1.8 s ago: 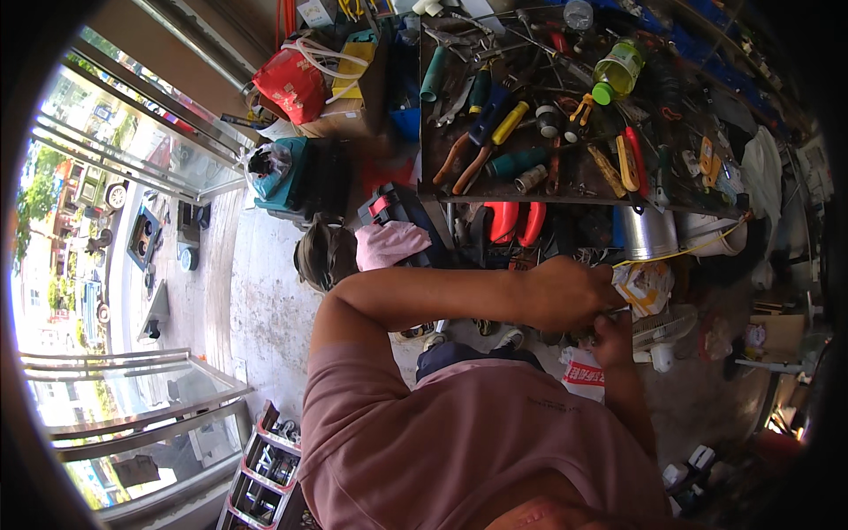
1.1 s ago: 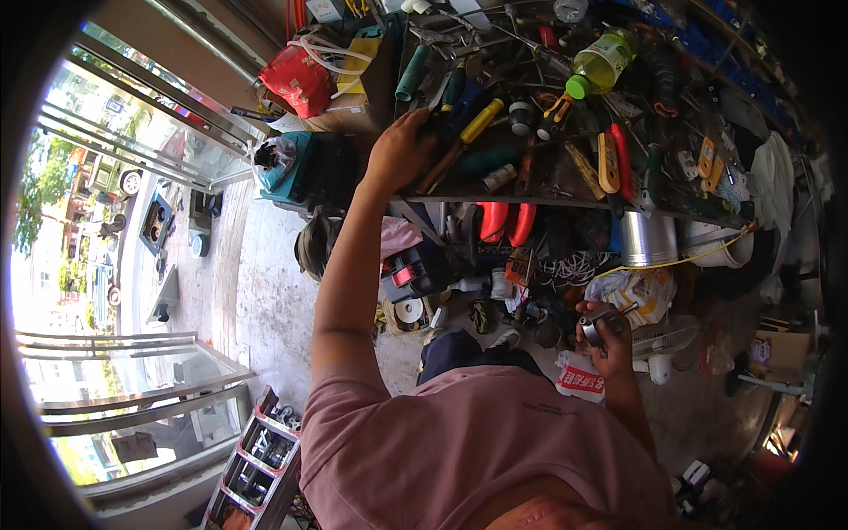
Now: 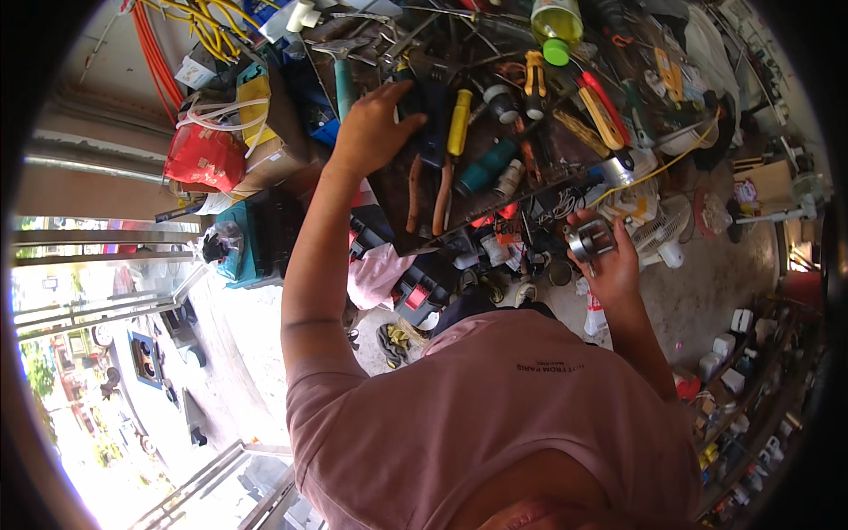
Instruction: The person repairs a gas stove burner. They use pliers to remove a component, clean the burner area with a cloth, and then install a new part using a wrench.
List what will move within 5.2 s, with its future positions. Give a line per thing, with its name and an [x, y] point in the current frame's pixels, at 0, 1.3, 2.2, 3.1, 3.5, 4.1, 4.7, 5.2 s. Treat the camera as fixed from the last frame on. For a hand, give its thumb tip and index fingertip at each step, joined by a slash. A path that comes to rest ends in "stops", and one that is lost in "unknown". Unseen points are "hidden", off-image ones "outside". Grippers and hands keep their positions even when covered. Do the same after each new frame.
metal ring puller with bolts: [590, 240] [602, 254] [640, 306] [356, 492] [301, 519] [218, 485] [171, 454] [162, 447]
small thin metal tool: hidden hidden hidden [356, 512] [314, 521] [230, 492] [177, 459] [170, 454]
left hand: [424, 117]/[407, 83] [389, 68]/[392, 59] outside [360, 506]/[355, 503] [311, 517]/[309, 517] [227, 487]/[227, 489] [175, 458]/[176, 457] [166, 449]/[168, 451]
right hand: [620, 218]/[583, 211] [631, 237]/[598, 227] [664, 291]/[637, 283] [345, 490]/[346, 485] [291, 520]/[293, 513] [213, 485]/[217, 484] [165, 454]/[168, 452] [158, 448]/[160, 448]

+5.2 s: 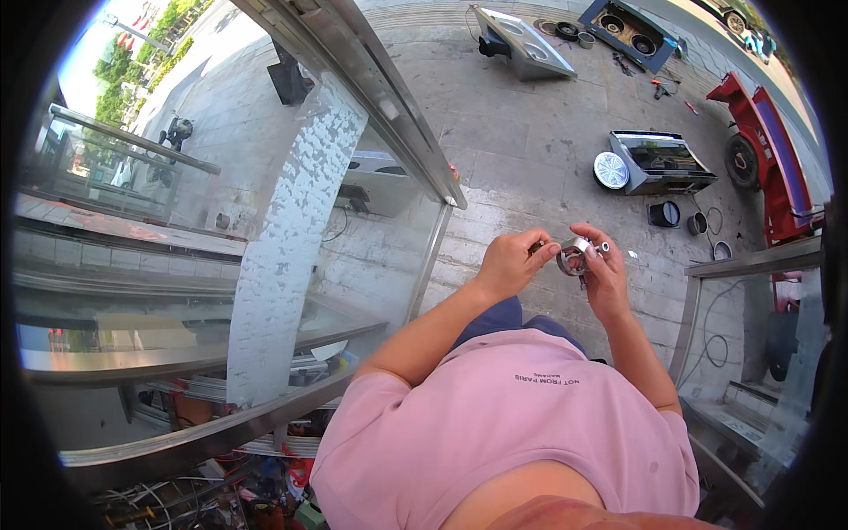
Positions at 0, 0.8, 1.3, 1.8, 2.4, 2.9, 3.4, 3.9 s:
metal ring puller with bolts: [575, 257] [597, 88] [594, 31] [613, 7] outside outside [648, 23] [645, 44]
small thin metal tool: [537, 246] hidden hidden [622, 7] outside hidden hidden hidden
left hand: [557, 259]/[548, 239] [594, 89]/[596, 80] [590, 31]/[592, 29] [613, 6]/[614, 6] outside outside [647, 24]/[648, 24] [641, 44]/[639, 44]
right hand: [588, 245]/[577, 227] [606, 85]/[608, 98] [599, 29]/[602, 38] [622, 8]/[621, 7] outside [648, 2]/[650, 2] [648, 24]/[649, 19] [644, 44]/[646, 42]

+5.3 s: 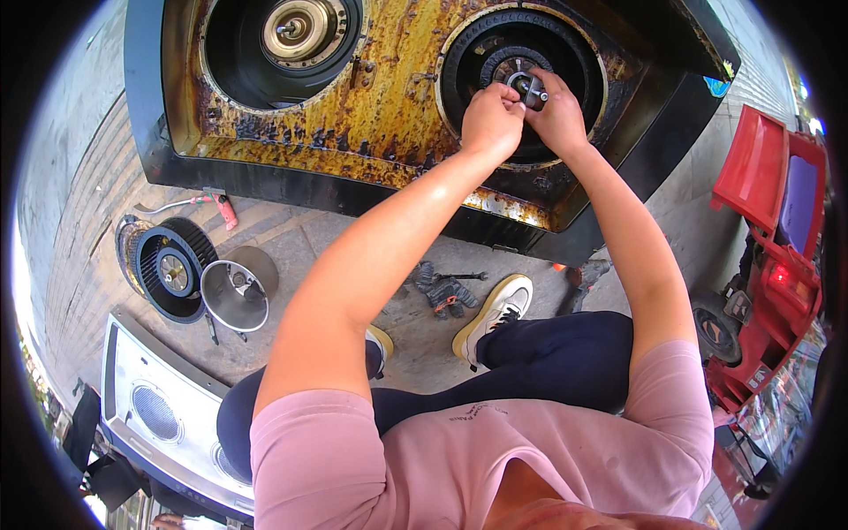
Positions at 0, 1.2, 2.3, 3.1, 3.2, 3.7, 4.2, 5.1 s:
left hand: [522, 107]/[513, 98] [527, 115]/[515, 97] [528, 108]/[523, 96] [530, 108]/[525, 95] [529, 108]/[525, 96] [530, 110]/[528, 97] [527, 108]/[525, 96] [500, 103]/[495, 88]
right hand: [521, 103]/[531, 70] [522, 100]/[537, 71] [536, 94]/[553, 95] [544, 102]/[552, 92] [542, 99]/[549, 87] [542, 100]/[551, 92] [546, 110]/[543, 74] [527, 104]/[531, 70]

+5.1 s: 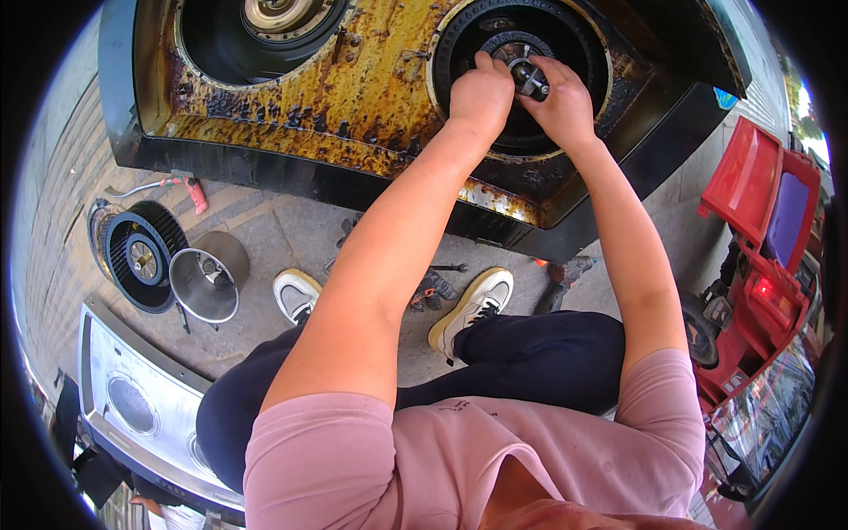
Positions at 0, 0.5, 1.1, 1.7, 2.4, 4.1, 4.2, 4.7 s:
metal ring puller with bolts: [529, 78] [543, 77] [570, 78] [538, 107] [530, 79] stops
left hand: [494, 90]/[491, 73] [514, 85]/[507, 79] [536, 72]/[524, 78] [536, 53]/[507, 61] [496, 92]/[496, 85] [494, 86]/[488, 71] stops
right hand: [524, 93]/[533, 58] [543, 94]/[557, 60] [565, 95]/[585, 62] [546, 119]/[545, 84] [526, 93]/[535, 58] unknown

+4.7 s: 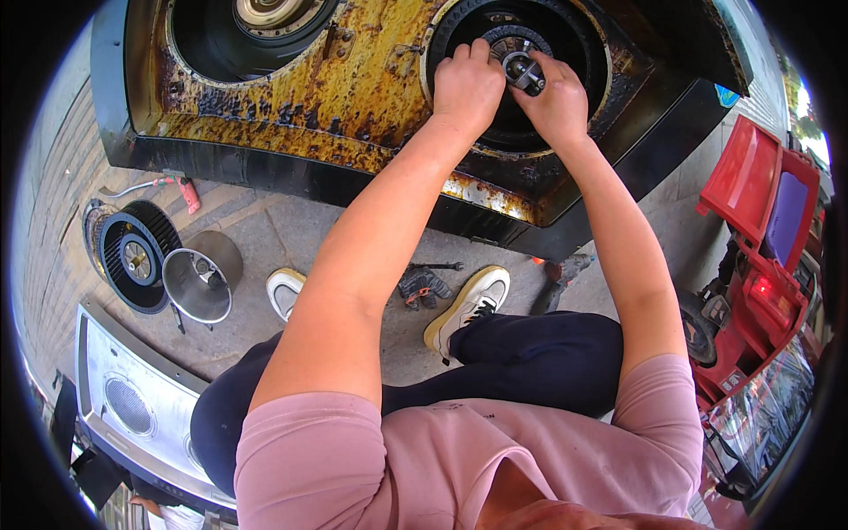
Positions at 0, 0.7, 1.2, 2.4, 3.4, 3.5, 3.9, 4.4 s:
metal ring puller with bolts: [523, 72] [526, 73] [523, 74] [503, 60] stops
left hand: [487, 80]/[486, 69] [487, 78]/[487, 66] [520, 88]/[516, 71] [504, 75]/[489, 59] stops
right hand: [518, 86]/[533, 54] [518, 87]/[534, 54] [522, 87]/[533, 53] [523, 85]/[522, 72] stops

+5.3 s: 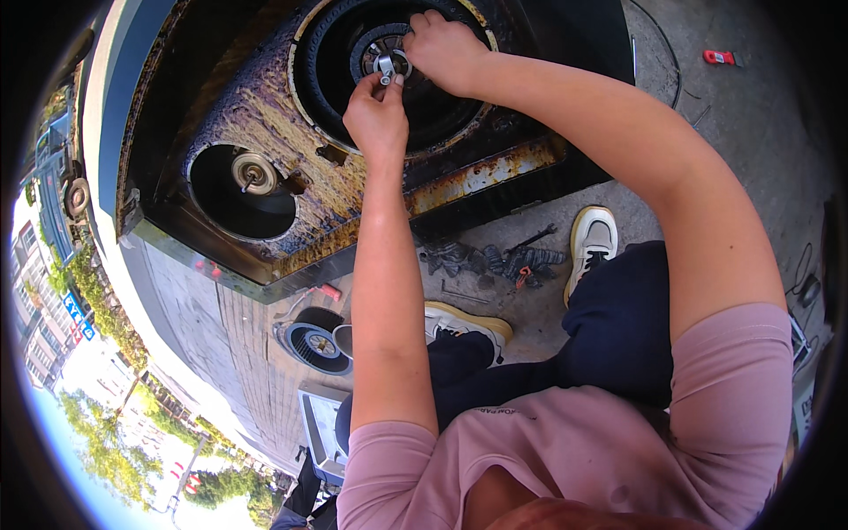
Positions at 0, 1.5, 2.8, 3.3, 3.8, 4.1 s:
left hand: [397, 77]/[381, 78] [395, 77]/[378, 79] [387, 78]/[389, 61] [383, 85]/[386, 64] unknown

